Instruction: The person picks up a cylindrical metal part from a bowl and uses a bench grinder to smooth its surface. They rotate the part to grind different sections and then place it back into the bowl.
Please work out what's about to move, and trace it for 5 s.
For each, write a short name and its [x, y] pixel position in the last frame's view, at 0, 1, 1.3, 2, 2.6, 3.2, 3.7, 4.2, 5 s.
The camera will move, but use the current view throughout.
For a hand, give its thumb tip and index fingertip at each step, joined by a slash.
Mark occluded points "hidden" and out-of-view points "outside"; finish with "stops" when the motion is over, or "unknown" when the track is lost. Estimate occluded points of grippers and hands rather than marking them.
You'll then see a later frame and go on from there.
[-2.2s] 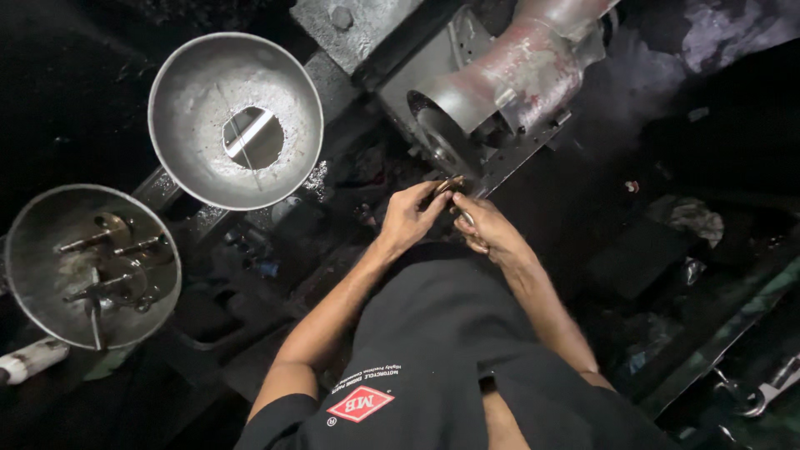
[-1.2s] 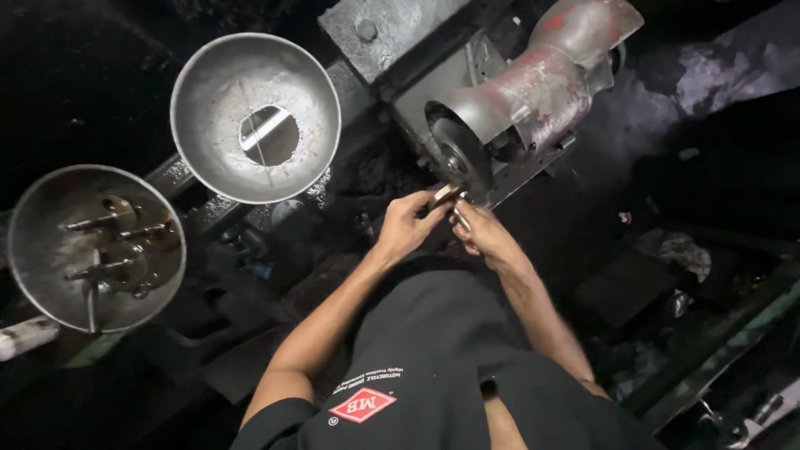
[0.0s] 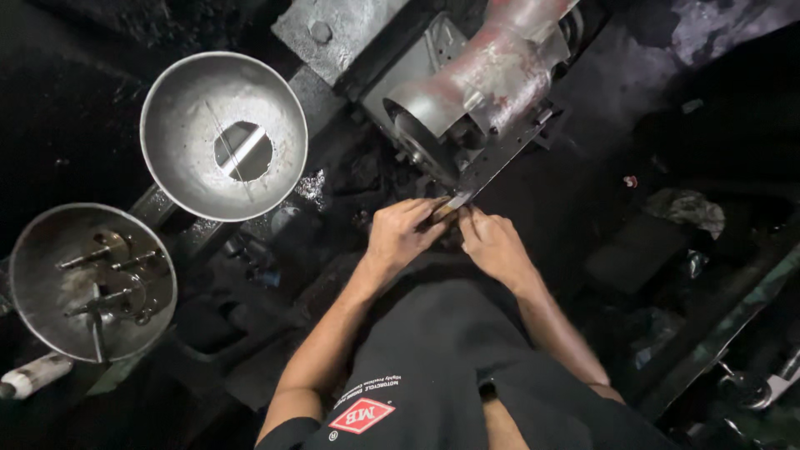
metal shaft with round disc: [452, 209] [430, 196] [433, 197] [438, 207] [423, 196] [428, 193] [437, 195] [454, 203] [423, 195]
left hand: [441, 226]/[439, 201] [425, 197]/[421, 185] [432, 192]/[424, 188] [430, 221]/[427, 199] [419, 190]/[415, 189] [428, 185]/[418, 191] [437, 183]/[427, 190] [448, 214]/[442, 194] [418, 198]/[417, 185]
right hand: [464, 213]/[460, 225] [448, 190]/[440, 215] [450, 193]/[445, 216] [454, 206]/[445, 227] [443, 190]/[435, 214] [445, 190]/[441, 209] [453, 191]/[448, 209] [462, 213]/[452, 225] [441, 192]/[436, 207]

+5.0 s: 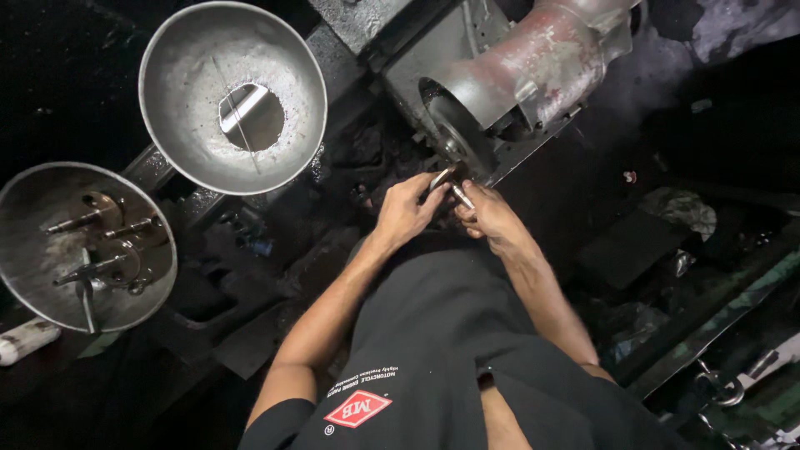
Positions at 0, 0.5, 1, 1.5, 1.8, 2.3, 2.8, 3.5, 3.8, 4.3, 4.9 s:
metal shaft with round disc: [449, 184] [459, 183] [477, 195] [453, 189] [462, 186] [494, 201] [457, 189] [479, 192] [467, 199] [455, 183] [461, 196]
left hand: [445, 188]/[444, 172] [456, 183]/[450, 179] [473, 211]/[466, 198] [449, 196]/[446, 186] [458, 191]/[451, 187] [491, 216]/[484, 194] [446, 202]/[441, 195] [480, 194]/[467, 189] [462, 217]/[460, 193] [448, 196]/[438, 188] [451, 214]/[446, 193]
right hand: [466, 181]/[459, 197] [474, 183]/[468, 198] [493, 199]/[485, 213] [473, 183]/[463, 204] [481, 184]/[471, 205] [500, 214]/[502, 216] [473, 185]/[460, 208] [498, 193]/[487, 212] [485, 198]/[474, 218] [475, 182]/[466, 205] [477, 196]/[467, 220]

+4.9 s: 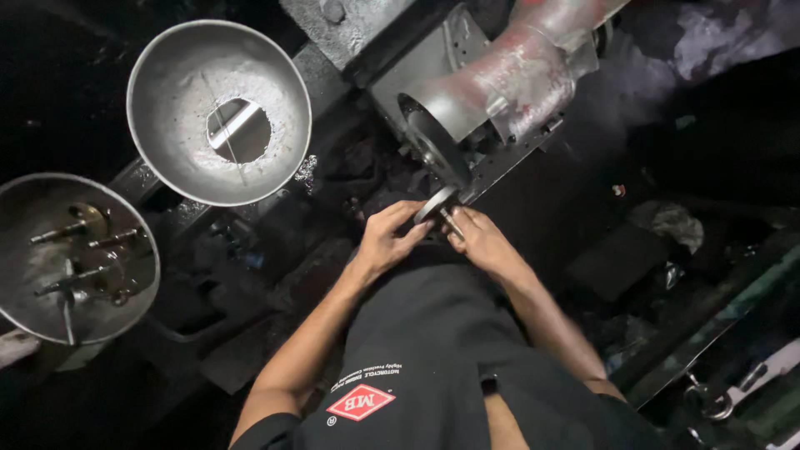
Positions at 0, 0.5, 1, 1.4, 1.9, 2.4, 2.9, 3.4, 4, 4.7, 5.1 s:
metal shaft with round disc: [440, 207] [439, 195] [457, 203] [437, 198] [438, 194] [433, 208] [446, 198] [439, 207] [445, 195] [431, 197] [434, 191]
left hand: [429, 225]/[424, 204] [437, 195]/[430, 185] [449, 216]/[443, 199] [430, 214]/[427, 200] [435, 197]/[425, 192] [431, 225]/[427, 204] [442, 196]/[430, 196] [432, 222]/[428, 201] [442, 191]/[430, 191] [422, 212]/[419, 197] [430, 196]/[416, 197]
right hand: [456, 208]/[447, 231] [456, 193]/[447, 215] [465, 213]/[462, 218] [456, 199]/[448, 221] [454, 193]/[446, 215] [450, 204]/[442, 224] [460, 192]/[456, 216] [458, 203]/[450, 228] [460, 194]/[453, 215] [450, 195]/[439, 218] [453, 191]/[444, 212]

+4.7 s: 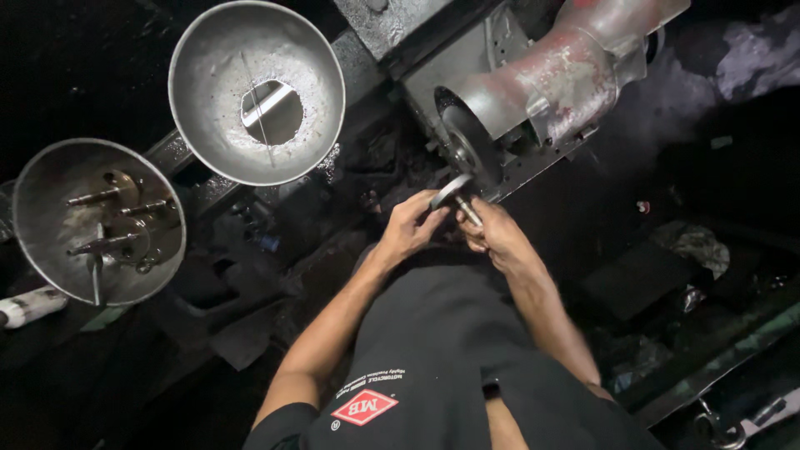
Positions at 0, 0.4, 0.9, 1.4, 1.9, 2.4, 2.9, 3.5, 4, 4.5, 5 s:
metal shaft with round disc: [456, 196] [459, 191] [487, 205] [465, 196] [474, 200] [466, 193] [461, 199] [479, 217] [481, 244] [464, 222] [475, 197]
left hand: [447, 210]/[445, 195] [456, 196]/[442, 196] [481, 212]/[466, 205] [458, 204]/[453, 194] [478, 201]/[457, 204] [463, 196]/[445, 198] [459, 213]/[453, 196] [443, 209]/[429, 217] [480, 257]/[471, 236] [449, 217]/[463, 210] [462, 182]/[481, 186]
right hand: [475, 196]/[462, 218] [478, 193]/[467, 213] [505, 202]/[491, 223] [481, 195]/[469, 216] [487, 201]/[480, 222] [482, 195]/[470, 217] [483, 199]/[471, 216] [497, 212]/[485, 232] [497, 244]/[487, 265] [475, 222]/[475, 212] [491, 198]/[493, 187]

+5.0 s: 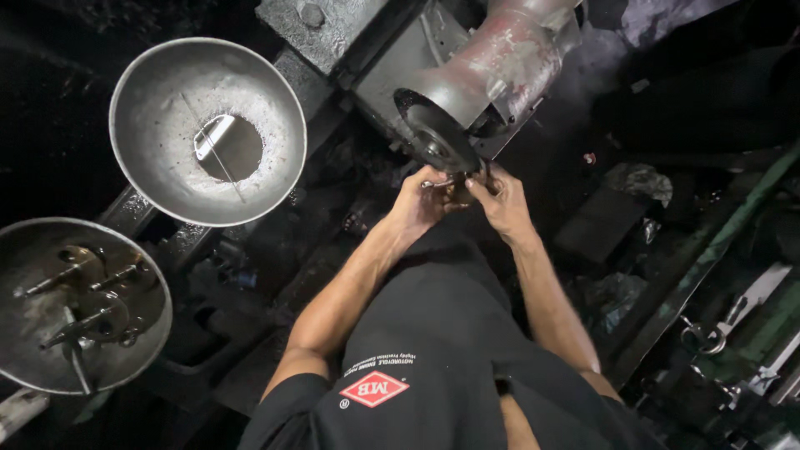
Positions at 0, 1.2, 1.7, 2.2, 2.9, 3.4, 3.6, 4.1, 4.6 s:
metal shaft with round disc: [455, 185] [451, 181] [447, 183] [457, 185] [472, 185] [450, 184] [467, 187] [445, 179] [475, 185]
left hand: [441, 174]/[459, 174] [441, 177]/[447, 170] [442, 184]/[444, 168] [450, 184]/[455, 166] [469, 192]/[471, 179] [450, 197]/[446, 189] [462, 188]/[470, 183] [440, 184]/[445, 177] [468, 195]/[470, 175]
right hand: [470, 182]/[469, 172] [462, 182]/[462, 171] [457, 184]/[458, 169] [468, 186]/[471, 169] [484, 186]/[485, 172] [463, 185]/[460, 180] [482, 181]/[479, 175] [460, 179]/[461, 181] [487, 183]/[486, 169]

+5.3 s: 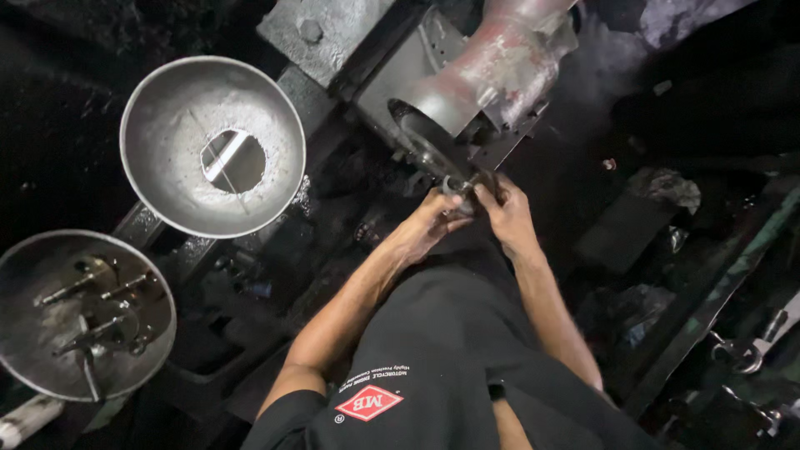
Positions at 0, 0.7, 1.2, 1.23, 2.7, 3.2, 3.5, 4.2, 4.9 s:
metal shaft with round disc: [465, 193] [451, 189] [443, 189] [443, 191] [452, 191] [460, 192] [439, 183] [443, 182] [443, 189]
left hand: [455, 198]/[463, 191] [437, 180]/[453, 185] [433, 181]/[449, 179] [432, 182]/[449, 181] [440, 181]/[461, 188] [449, 186]/[458, 180] [429, 184]/[444, 187] [430, 180]/[454, 186] [434, 188]/[451, 189]
right hand: [476, 189]/[475, 181] [465, 189]/[466, 177] [459, 187]/[458, 178] [459, 188]/[459, 179] [467, 191]/[470, 162] [473, 197]/[478, 162] [453, 188]/[459, 157] [454, 187]/[458, 164] [456, 193]/[458, 169]

